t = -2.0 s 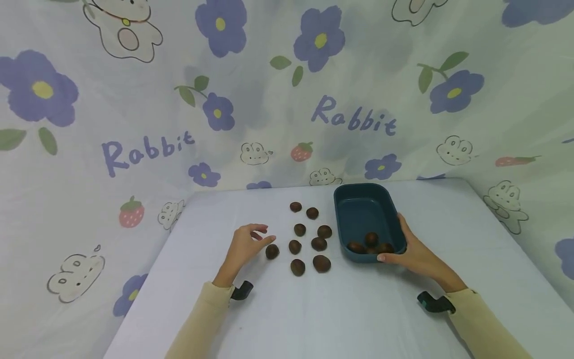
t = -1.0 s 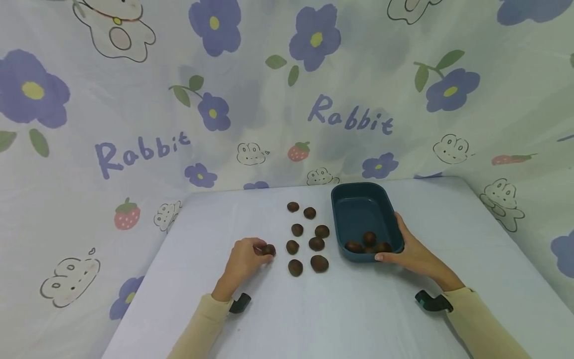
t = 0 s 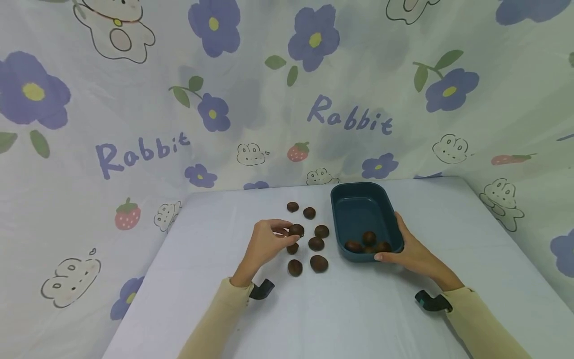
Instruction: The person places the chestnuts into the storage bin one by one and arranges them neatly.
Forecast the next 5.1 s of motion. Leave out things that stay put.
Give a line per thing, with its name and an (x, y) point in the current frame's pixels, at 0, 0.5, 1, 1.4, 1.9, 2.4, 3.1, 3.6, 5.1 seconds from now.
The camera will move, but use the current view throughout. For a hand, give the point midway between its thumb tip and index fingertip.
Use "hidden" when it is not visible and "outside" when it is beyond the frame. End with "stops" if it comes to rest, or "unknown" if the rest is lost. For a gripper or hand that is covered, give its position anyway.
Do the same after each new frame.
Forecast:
brown chestnut: (296, 230) (324, 222) (349, 224) (354, 228) (357, 232) (359, 235) (364, 236) hidden (364, 240)
left hand: (287, 234) (314, 225) (339, 226) (346, 230) (349, 235) (353, 239) (357, 239) (358, 234) (287, 224)

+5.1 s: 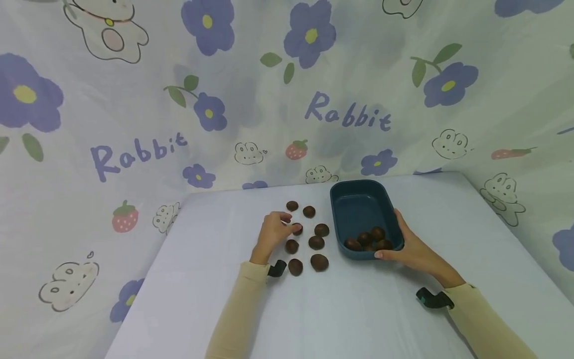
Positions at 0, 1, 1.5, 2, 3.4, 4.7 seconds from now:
brown chestnut: (297, 228) (296, 227) (296, 224) (303, 217) (348, 220) (350, 228)
left hand: (286, 224) (288, 230) (289, 228) (294, 219) (339, 222) (342, 231)

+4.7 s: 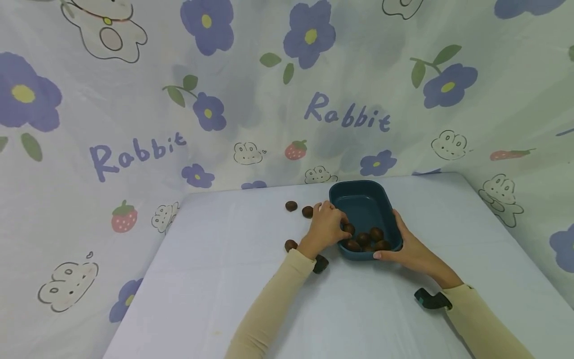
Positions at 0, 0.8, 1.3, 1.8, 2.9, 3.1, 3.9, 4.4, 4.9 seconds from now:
brown chestnut: (291, 245) (291, 245) (291, 245) (291, 245) (291, 245) (291, 246) (290, 245) (290, 242) (299, 234)
left hand: (341, 231) (345, 236) (342, 224) (300, 213) (279, 240) (280, 243) (282, 249) (282, 246) (292, 235)

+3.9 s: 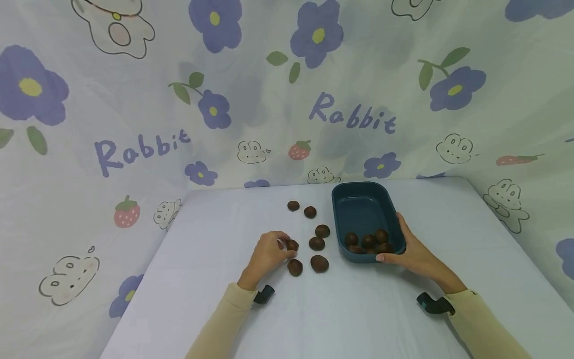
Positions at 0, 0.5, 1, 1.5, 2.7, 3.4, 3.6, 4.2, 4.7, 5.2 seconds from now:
brown chestnut: (292, 245) (292, 242) (302, 234) (322, 222) (352, 219) (358, 229) stops
left hand: (284, 249) (284, 246) (294, 235) (314, 224) (346, 221) (353, 231) (354, 232) (355, 232) (318, 202) (278, 195)

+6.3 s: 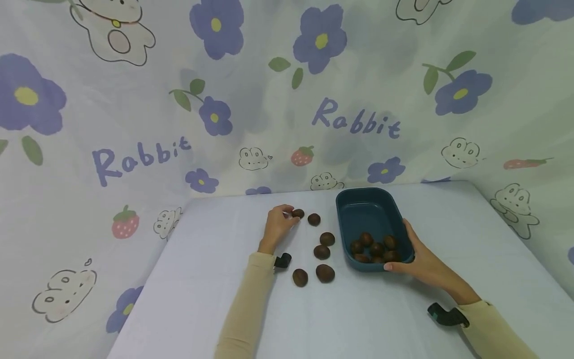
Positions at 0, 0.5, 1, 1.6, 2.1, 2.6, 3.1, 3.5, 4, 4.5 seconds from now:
brown chestnut: (298, 213) (298, 216) (296, 217) (307, 210) (326, 213) (339, 215) (356, 222) (357, 228) (355, 230) (356, 233)
left hand: (287, 215) (289, 217) (287, 219) (297, 213) (314, 216) (329, 218) (345, 224) (347, 230) (346, 233) (348, 236)

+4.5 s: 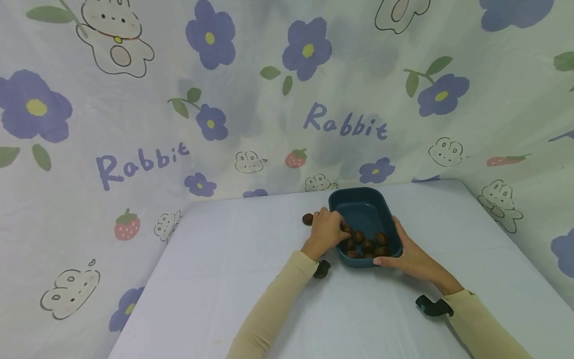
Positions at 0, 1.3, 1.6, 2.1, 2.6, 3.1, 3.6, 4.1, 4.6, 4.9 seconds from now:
brown chestnut: (295, 275) (295, 275) (295, 275) (295, 275) (294, 273) (294, 273) (293, 262) (305, 239) (319, 219) (326, 212)
left hand: (340, 233) (332, 216) (304, 215) (280, 246) (284, 274) (286, 278) (284, 266) (297, 242) (311, 223) (318, 215)

